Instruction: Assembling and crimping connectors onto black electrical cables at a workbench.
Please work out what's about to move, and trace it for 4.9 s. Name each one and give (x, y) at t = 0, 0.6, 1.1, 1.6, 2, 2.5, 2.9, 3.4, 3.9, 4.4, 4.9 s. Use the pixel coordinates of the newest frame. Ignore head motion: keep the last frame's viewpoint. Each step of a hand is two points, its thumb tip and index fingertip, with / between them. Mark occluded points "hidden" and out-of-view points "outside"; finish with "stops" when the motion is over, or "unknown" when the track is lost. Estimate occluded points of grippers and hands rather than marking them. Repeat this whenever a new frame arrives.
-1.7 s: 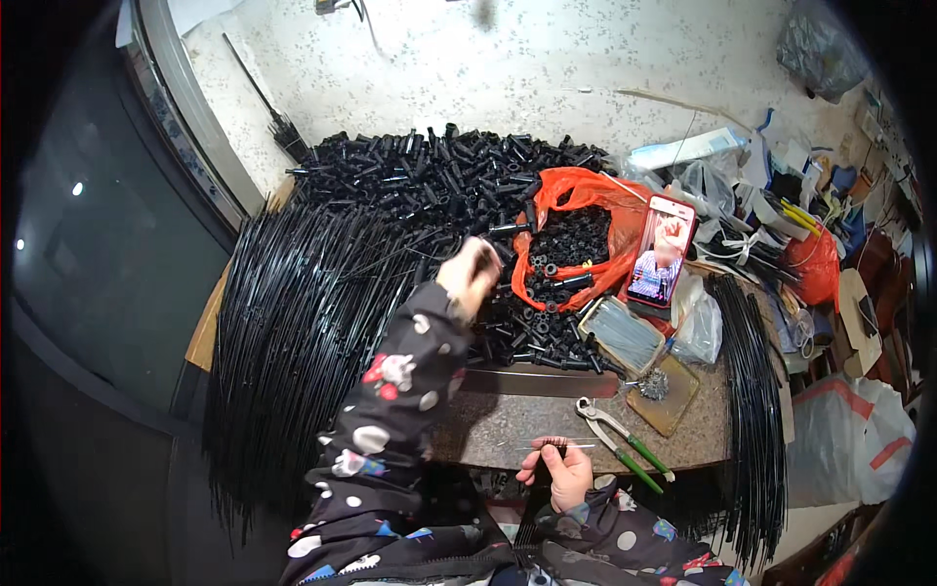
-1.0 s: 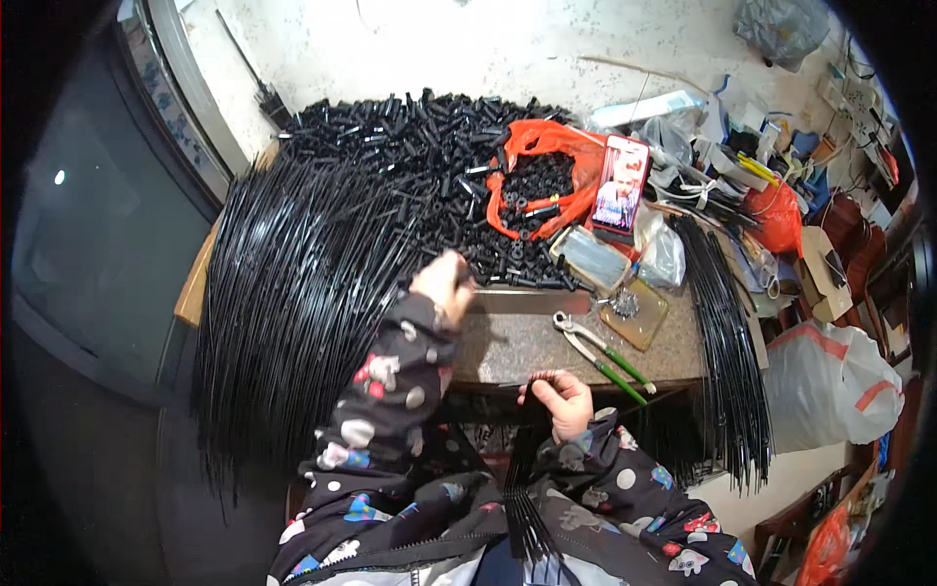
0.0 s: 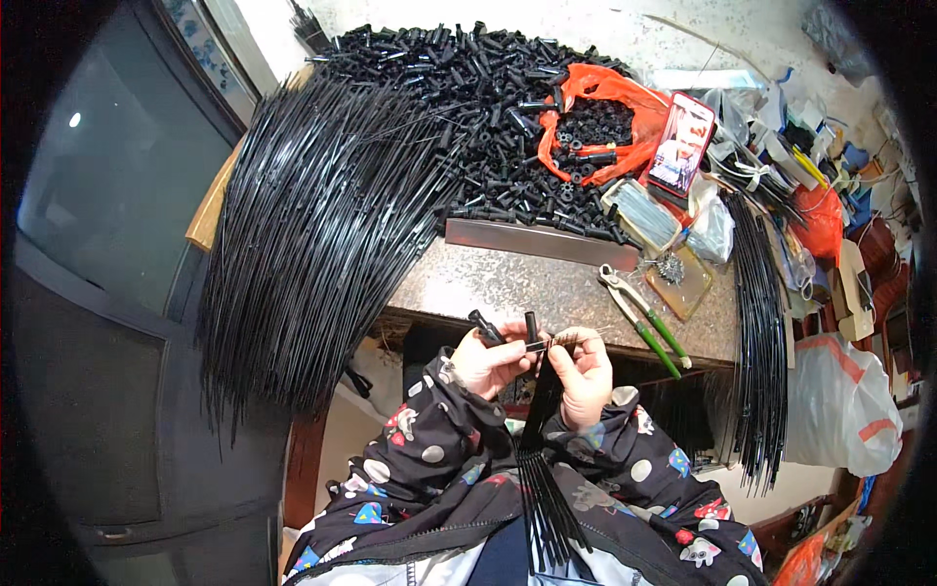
black plastic sleeve connector: (485, 327) (482, 333) (482, 347) (482, 343) (473, 347) (533, 289) (534, 295) (526, 300) (525, 310) (523, 311) (533, 310)
black plastic tube connector: (531, 328) (534, 331) (530, 335) (523, 338) (518, 359) (537, 321) (532, 323) (528, 329) stops
left hand: (520, 344)/(531, 326) (524, 351)/(533, 329) (533, 356)/(533, 331) (515, 357)/(521, 343) (504, 371)/(517, 351) (538, 316)/(547, 295) (539, 327)/(533, 306) (536, 320)/(524, 311) (526, 337)/(524, 319) (524, 339)/(518, 320) (545, 334)/(520, 325)
right hand: (552, 350)/(561, 335) (548, 349)/(557, 335) (542, 349)/(541, 345) (540, 361)/(514, 349) (525, 384)/(511, 378) (541, 361)/(537, 360) (537, 359)/(531, 359) (537, 360)/(528, 355) (532, 370)/(527, 365) stops

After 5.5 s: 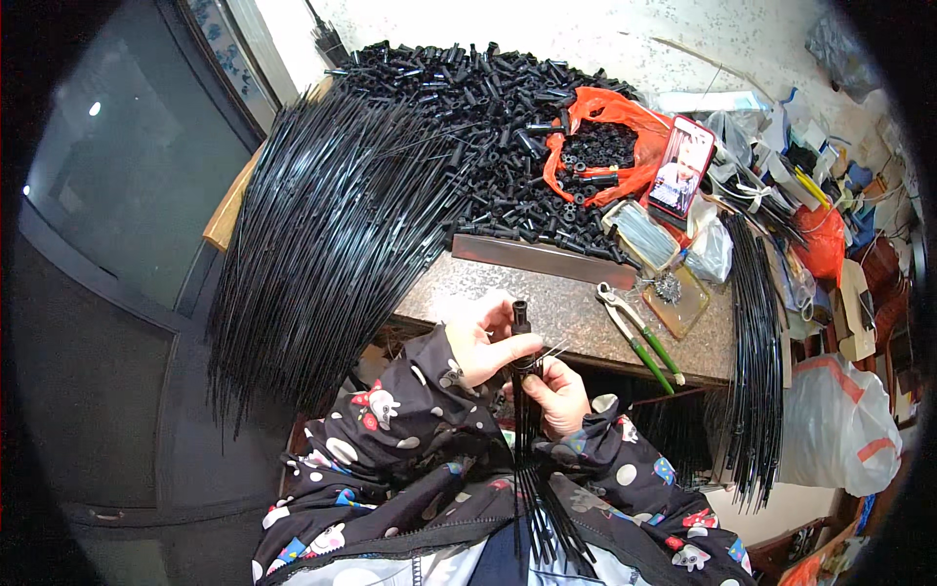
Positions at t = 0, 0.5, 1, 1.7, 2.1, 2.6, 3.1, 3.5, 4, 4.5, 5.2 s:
wired bundle of thin black rods: (524, 454) (523, 453) (523, 452) (524, 453) (523, 452) (526, 462) (532, 403) (507, 404) (495, 396) stops
black plastic sleeve connector: (521, 318) (533, 319) (540, 317) (546, 330) (545, 327) (547, 393) (559, 329) (528, 354) (511, 350) (507, 351) (507, 341)
black plastic tube connector: (523, 343) (532, 345) (538, 344) (541, 355) (540, 354) (537, 416) (551, 353) (525, 376) (514, 371) (509, 370) (511, 363)
left hand: (530, 346)/(525, 331) (532, 373)/(539, 338) (530, 367)/(538, 324) (530, 379)/(531, 329) (533, 381)/(536, 344) (515, 411)/(520, 395) (550, 391)/(547, 327) (522, 398)/(532, 366) (511, 391)/(520, 362) (505, 387)/(514, 357) (505, 388)/(513, 360)
right hand: (524, 378)/(521, 374) (532, 372)/(534, 373) (537, 373)/(540, 371) (544, 379)/(543, 375) (543, 378)/(543, 375) (536, 424)/(529, 420) (547, 371)/(558, 351) (526, 400)/(529, 386) (518, 396)/(520, 382) (509, 398)/(521, 394) (510, 389)/(521, 377)

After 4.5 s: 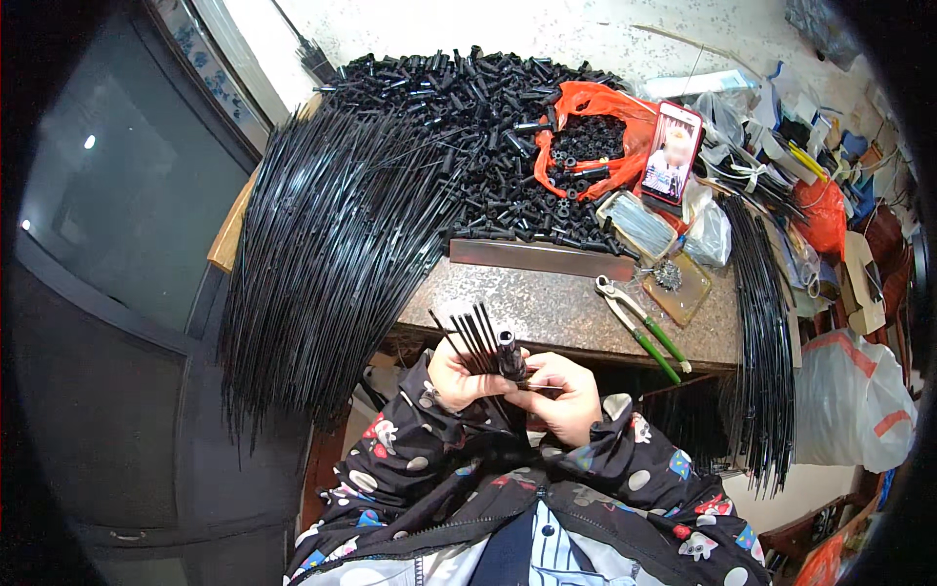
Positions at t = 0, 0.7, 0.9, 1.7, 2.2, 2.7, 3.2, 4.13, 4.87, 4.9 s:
wired bundle of thin black rods: (493, 396) (496, 398) (496, 399) (497, 403) (512, 390) (507, 389) (509, 381) (505, 370) (499, 378) (498, 378)
black plastic sleeve connector: (508, 350) (508, 340) (508, 344) (504, 361) (506, 332) (506, 336) (506, 327) (499, 316) (495, 327) (494, 327)
black plastic tube connector: (511, 369) (513, 362) (511, 364) (507, 381) (512, 356) (509, 360) (510, 351) (505, 341) (500, 351) (499, 351)
left hand: (507, 385)/(515, 356) (507, 387)/(513, 358) (511, 385)/(517, 357) (509, 397)/(521, 373) (533, 388)/(529, 362) (539, 377)/(528, 368) (537, 372)/(530, 368) (518, 360)/(523, 353) (529, 370)/(525, 360) (529, 371)/(525, 361)
right hand: (513, 396)/(524, 391) (514, 387)/(524, 375) (518, 388)/(524, 373) (517, 394)/(525, 383) (520, 378)/(535, 371) (525, 376)/(538, 357) (547, 360)/(547, 347) (519, 371)/(526, 358) (509, 373)/(529, 362) (511, 370)/(533, 359)

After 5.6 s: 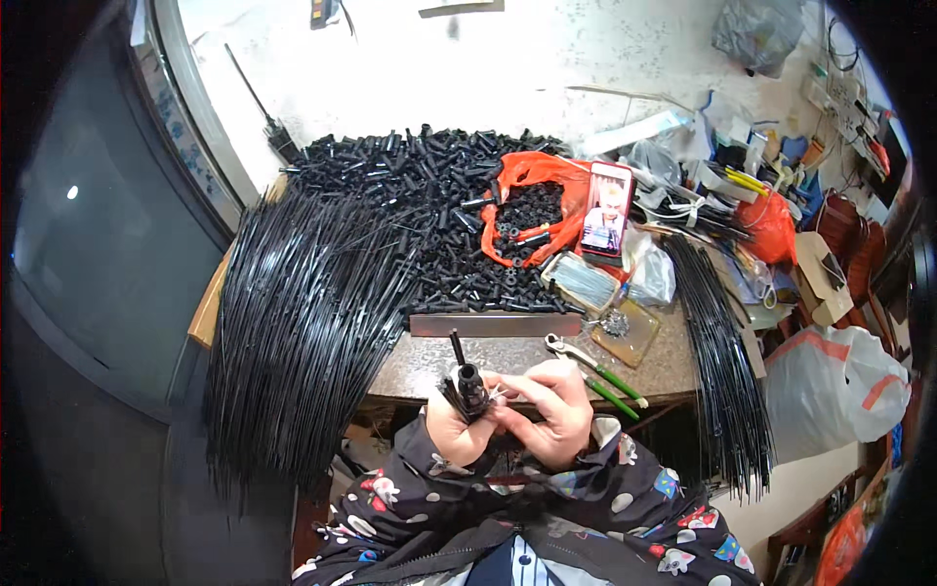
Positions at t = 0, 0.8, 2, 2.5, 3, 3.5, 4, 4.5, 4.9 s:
green-handled pincers: (593, 372) (559, 371) (507, 444) (525, 442) (503, 434) (503, 435) (517, 419) (540, 390) (544, 396)
wired bundle of thin black rods: (471, 415) (451, 372) (398, 401) (419, 397) (413, 389) (416, 382) (424, 394) (435, 373) (408, 392)
black plastic sleeve connector: (470, 382) (456, 337) (387, 370) (424, 344) (417, 339) (414, 327) (421, 344) (433, 318) (410, 354)
black plastic tube connector: (476, 401) (456, 364) (400, 393) (425, 377) (421, 373) (426, 366) (431, 376) (437, 353) (419, 378)
left hand: (503, 402)/(507, 396) (508, 420)/(469, 312) (438, 450)/(442, 365) (464, 445)/(463, 362) (473, 427)/(457, 360) (487, 401)/(467, 372) (487, 394)/(466, 367) (475, 369)/(451, 342) (444, 405)/(429, 373)
right hand: (503, 406)/(514, 385) (577, 437)/(577, 425) (549, 497)/(536, 481) (547, 492)/(529, 485) (521, 491)/(505, 462) (500, 493)/(492, 479) (519, 470)/(510, 450) (548, 446)/(549, 427) (585, 445)/(578, 423)

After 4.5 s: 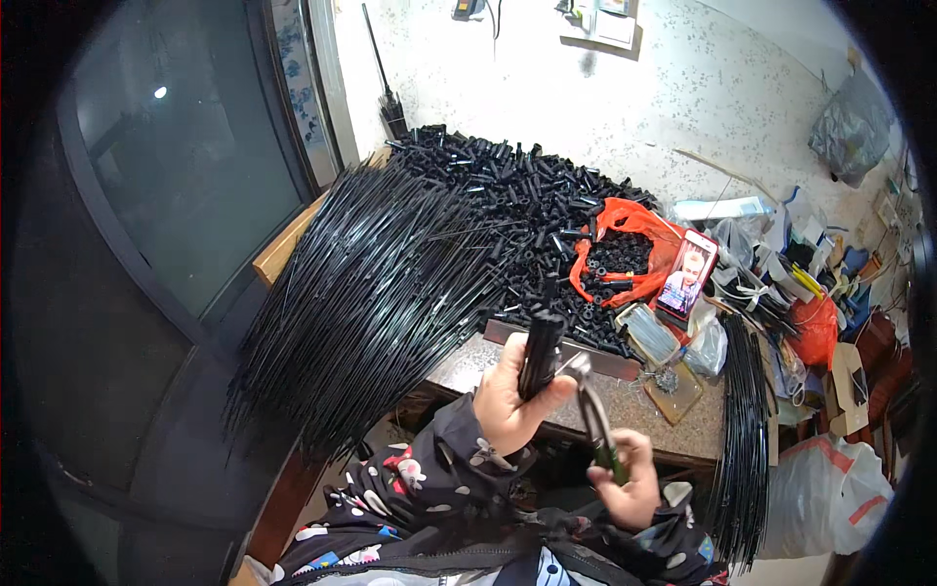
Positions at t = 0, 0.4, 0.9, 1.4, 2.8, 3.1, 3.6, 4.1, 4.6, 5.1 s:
green-handled pincers: (596, 420) (606, 425) (599, 421) (609, 415) (598, 432) (576, 467) (579, 465) (580, 457) (573, 453) (668, 418)
wired bundle of thin black rods: (533, 378) (504, 389) (499, 387) (514, 384) (517, 384) (533, 392) (539, 391) (536, 387) (545, 392) (588, 391)
black plastic sleeve connector: (546, 328) (517, 355) (510, 351) (522, 345) (530, 352) (556, 358) (566, 361) (557, 358) (560, 364) (616, 356)
black plastic tube connector: (540, 360) (518, 378) (513, 375) (525, 374) (529, 377) (547, 383) (554, 385) (546, 381) (555, 386) (599, 378)
left hand: (574, 383)/(552, 354) (539, 408)/(524, 377) (530, 398)/(524, 375) (532, 396)/(537, 393) (576, 436)/(556, 365) (572, 455)/(571, 367) (584, 453)/(573, 367) (585, 439)/(565, 382) (603, 413)/(578, 372) (607, 409)/(594, 353)
right hand: (593, 472)/(599, 454) (630, 477)/(635, 454) (638, 464)/(641, 441) (654, 463)/(657, 452) (610, 471)/(618, 434) (579, 528)/(559, 494) (586, 519)/(560, 486) (590, 493)/(565, 453) (551, 498)/(550, 493) (618, 445)/(626, 441)

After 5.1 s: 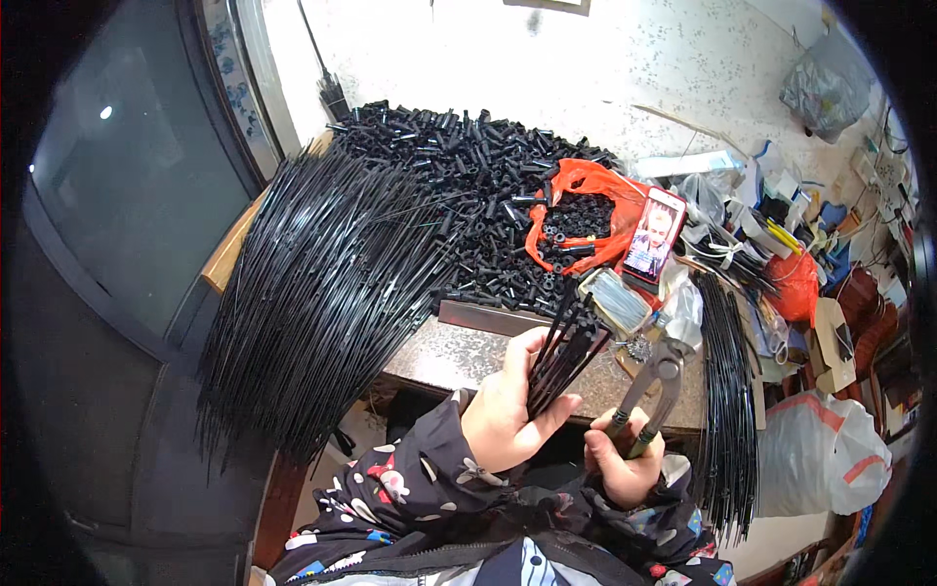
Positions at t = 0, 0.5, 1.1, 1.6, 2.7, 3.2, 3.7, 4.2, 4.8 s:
green-handled pincers: (644, 403) (636, 385) (579, 385) (560, 420) (688, 334) (576, 316) (541, 320) (582, 397) (574, 437)
wired bundle of thin black rods: (549, 381) (538, 380) (483, 356) (463, 361) (427, 413) (503, 401) (503, 402) (452, 380) (458, 393)
black plastic sleeve connector: (578, 340) (559, 330) (475, 302) (457, 321) (386, 405) (496, 354) (501, 356) (438, 331) (464, 357)
black plastic tube connector: (561, 366) (548, 360) (482, 332) (465, 345) (420, 410) (504, 381) (508, 381) (451, 360) (471, 380)
left hand: (572, 400)/(553, 339) (565, 405)/(553, 363) (524, 369)/(508, 343) (486, 368)/(477, 337) (498, 413)/(464, 395) (544, 407)/(537, 407) (537, 418)/(546, 387) (494, 392)/(480, 374) (494, 392)/(484, 379)
right hand: (589, 434)/(598, 430) (581, 426)/(594, 413) (594, 462)/(593, 437) (598, 498)/(600, 461) (676, 418)/(682, 404) (551, 421)/(572, 399) (537, 427)/(548, 396) (594, 468)/(606, 446) (630, 500)/(632, 477)

